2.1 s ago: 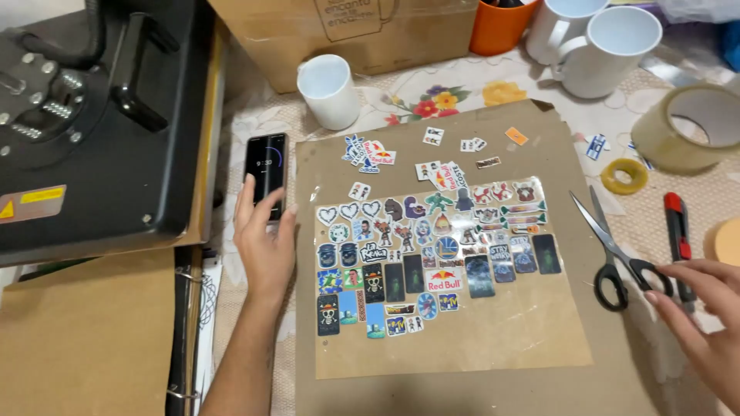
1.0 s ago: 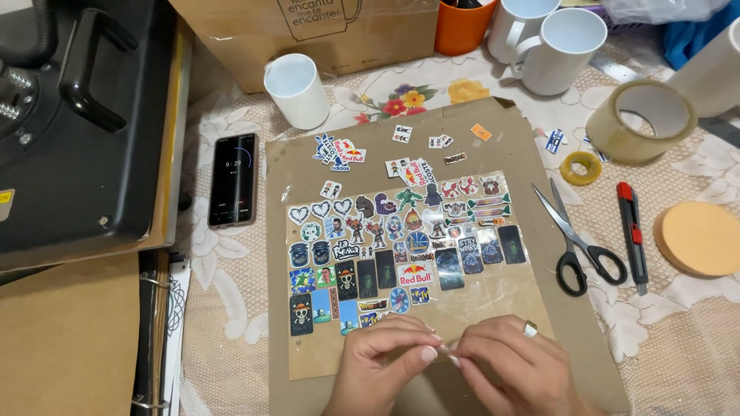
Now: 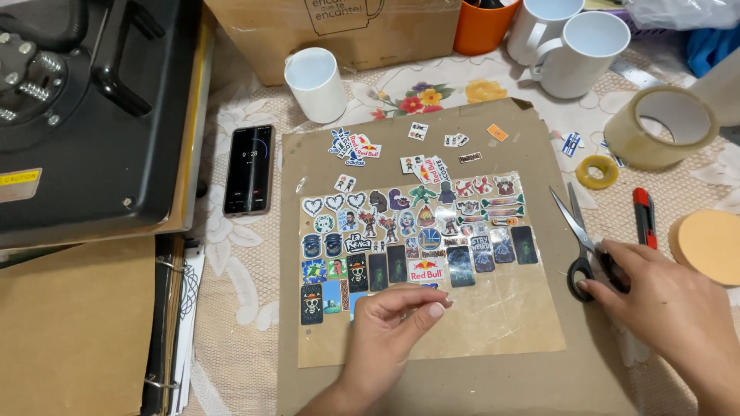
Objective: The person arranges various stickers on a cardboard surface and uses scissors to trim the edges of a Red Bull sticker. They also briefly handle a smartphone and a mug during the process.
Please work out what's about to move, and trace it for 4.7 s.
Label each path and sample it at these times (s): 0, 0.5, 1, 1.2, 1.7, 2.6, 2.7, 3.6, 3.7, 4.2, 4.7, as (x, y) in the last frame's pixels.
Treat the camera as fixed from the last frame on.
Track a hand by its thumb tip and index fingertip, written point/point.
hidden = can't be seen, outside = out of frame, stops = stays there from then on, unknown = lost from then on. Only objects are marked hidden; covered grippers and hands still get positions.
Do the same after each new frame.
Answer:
black-handled scissors: (587, 246) (555, 353) (501, 353) (499, 350) (498, 320) (552, 284) (588, 256) (579, 202) stops
orange rectangular sticker: (497, 133) (497, 133) (497, 133) (497, 133) (497, 133) (497, 133) (497, 133) (470, 112) (466, 113) hidden hidden
left hand: (441, 307)/(446, 297) (457, 311)/(461, 306) (469, 310)/(470, 299) (467, 307)/(470, 296) (442, 287)/(458, 274) (425, 335)/(416, 285) (389, 328)/(373, 257) (301, 287)/(300, 244) (303, 286)/(297, 242) (301, 293)/(290, 243) (365, 334)/(340, 259)
right hand: (588, 285)/(603, 252) (516, 398)/(519, 356) (466, 389)/(478, 357) (464, 384)/(472, 352) (477, 339)/(480, 315) (538, 307)/(555, 265) (589, 285)/(600, 238) (481, 122)/(490, 117) (475, 134)/(476, 123) (480, 139)/(487, 133) (477, 204)/(474, 198)

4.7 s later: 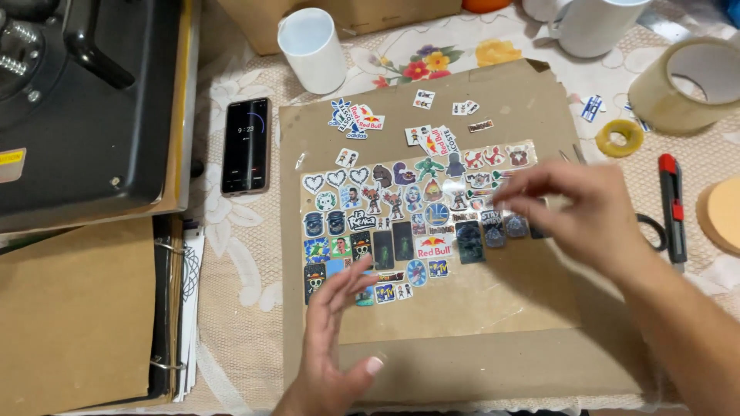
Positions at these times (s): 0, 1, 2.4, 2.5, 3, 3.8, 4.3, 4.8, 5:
orange rectangular sticker: hidden (513, 324) (532, 253) (536, 250) (532, 248) (532, 231) (327, 309) (286, 324) (381, 233)
left hand: (378, 356)/(350, 271) (475, 398)/(485, 325) (466, 368)/(471, 319) (466, 368)/(471, 317) (451, 350)/(451, 353) (348, 312)/(344, 304) (338, 332)/(287, 292) (340, 333)/(291, 292) (334, 334)/(286, 293)
right hand: (502, 205)/(498, 198) (535, 345)/(516, 322) (550, 267)/(554, 263) (549, 264)/(557, 255) (552, 264)/(556, 258) (556, 245)/(562, 236) (365, 290)/(365, 300) (334, 305)/(342, 316) (446, 212)/(443, 215)

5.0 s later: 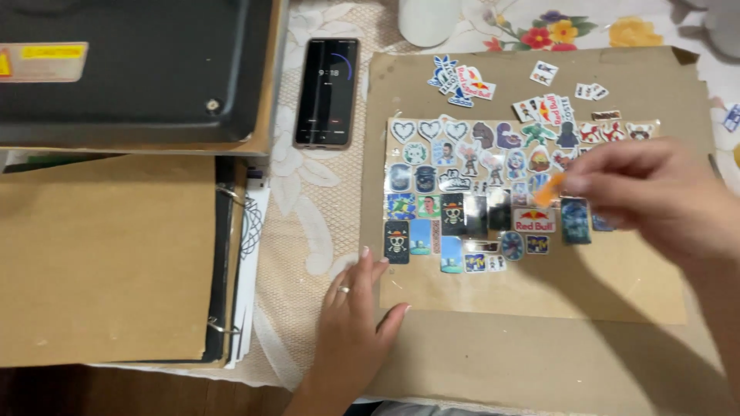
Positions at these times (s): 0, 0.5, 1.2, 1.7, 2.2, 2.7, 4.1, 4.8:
orange rectangular sticker: (549, 190) (564, 259) (559, 249) (571, 270) (602, 287) (628, 295) (569, 253) hidden
left hand: (404, 304)/(366, 253) (477, 322)/(488, 272) (541, 337)/(556, 251) (569, 300)/(529, 198) (614, 278)/(554, 188) (621, 281)/(560, 186) (530, 272)/(574, 228) (526, 268)/(584, 247)
right hand: (570, 186)/(560, 190) (574, 252)/(572, 240) (566, 245)/(565, 221) (584, 268)/(572, 264) (576, 311)/(563, 304) (612, 316)/(651, 272) (566, 269)/(566, 238) (591, 261)/(597, 234)

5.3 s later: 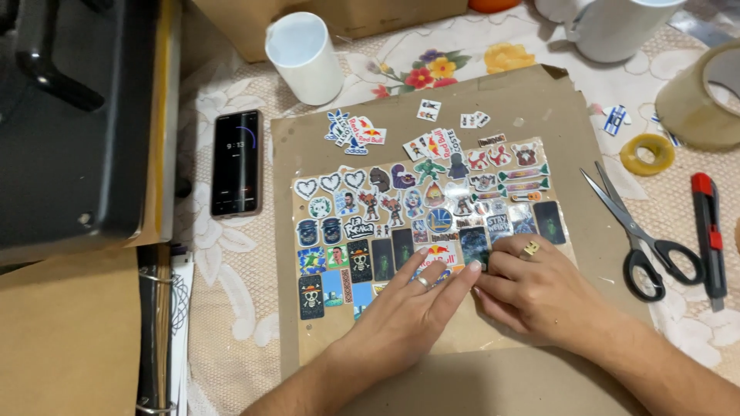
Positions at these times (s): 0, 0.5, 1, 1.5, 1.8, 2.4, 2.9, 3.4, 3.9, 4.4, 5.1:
black smartphone: (237, 163) (242, 147) (240, 144) (237, 159) (234, 180) (325, 240) (331, 243) (335, 240) (326, 236) (294, 258) (282, 270)
left hand: (435, 303)/(471, 270) (266, 153)/(190, 90) (266, 159)/(192, 102) (264, 194)/(175, 147) (263, 230)/(174, 217) (335, 293)/(231, 344) (342, 298)/(230, 358) (347, 287)/(234, 357) (350, 299)/(215, 324) (325, 348)/(146, 412) (287, 374)/(133, 408)
right hand: (474, 288)/(487, 289) (473, 279)/(469, 265) (474, 277)/(471, 260) (475, 281)/(468, 256) (428, 292)/(417, 231) (328, 276)/(335, 222) (327, 269)/(337, 224) (343, 249)/(340, 220) (325, 307)/(337, 230) (326, 353)/(314, 256) (311, 374)/(306, 275)

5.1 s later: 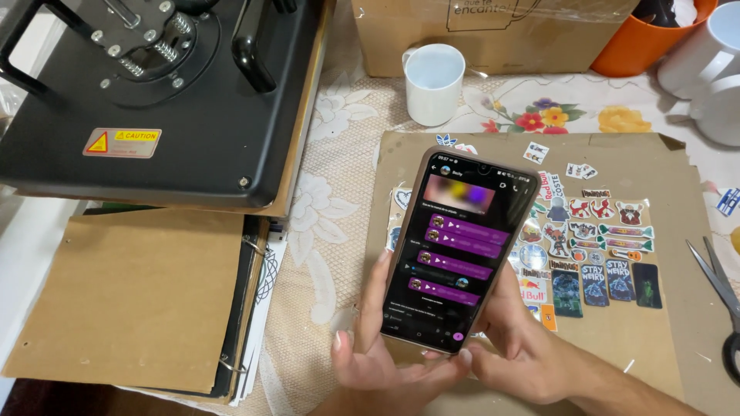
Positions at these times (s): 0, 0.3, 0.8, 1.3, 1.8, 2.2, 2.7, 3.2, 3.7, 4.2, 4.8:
black smartphone: (456, 251) (455, 254) (457, 251) (349, 282) (331, 257) (337, 243) stops
narrow dark lettering sticker: (595, 193) (595, 193) (595, 193) (595, 193) (595, 193) (595, 193) (595, 193) (595, 193) (595, 193) (591, 180) (592, 175)
left hand: (468, 341)/(347, 334) (442, 330)/(342, 341) (455, 303)/(349, 344) (378, 350)/(267, 302) (357, 315)/(263, 274) (491, 360)/(492, 353) (537, 373)/(542, 363) (518, 371)/(510, 308) (424, 358)/(441, 350) (471, 392)/(472, 362) (465, 387)/(466, 370)
right hand: (462, 352)/(452, 263) (456, 346)/(455, 254) (476, 300)/(453, 256) (674, 202)/(572, 149) (709, 279)/(700, 230) (570, 376)/(573, 360) (571, 388)/(567, 378) (592, 400)/(566, 363) (604, 174)/(604, 129) (603, 182)/(603, 142) (598, 186)/(590, 140)

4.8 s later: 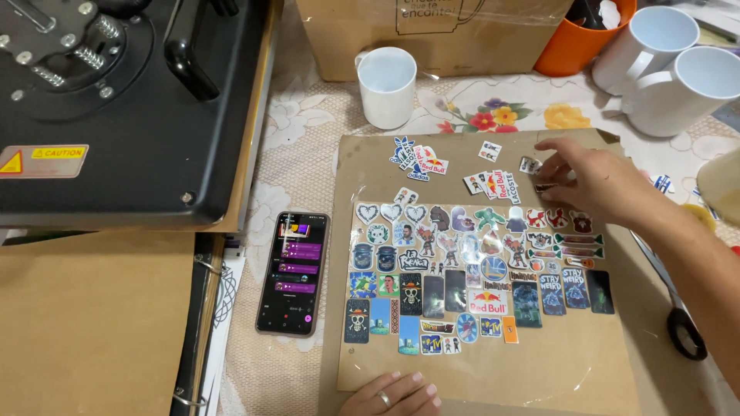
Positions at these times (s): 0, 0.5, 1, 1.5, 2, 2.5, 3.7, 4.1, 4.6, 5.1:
narrow dark lettering sticker: (543, 187) (543, 195) (536, 181) (482, 368) (479, 382) (479, 379) (589, 242) (565, 299) (576, 287) (380, 356)
left hand: outside/(437, 401) outside/(438, 394) (412, 388)/(417, 383) (474, 365)/(474, 362) (468, 392)/(472, 382) (469, 381)/(482, 373) (465, 349)/(464, 344) outside/(449, 397) outside outside/(362, 400)
right hand: (549, 197)/(539, 151) (555, 191)/(529, 158) (546, 187)/(552, 138) (550, 387)/(506, 372) (488, 370)/(487, 368) (508, 378)/(486, 368) (602, 258)/(610, 252) (580, 312)/(579, 312) (593, 294)/(591, 298) (390, 353)/(401, 369)

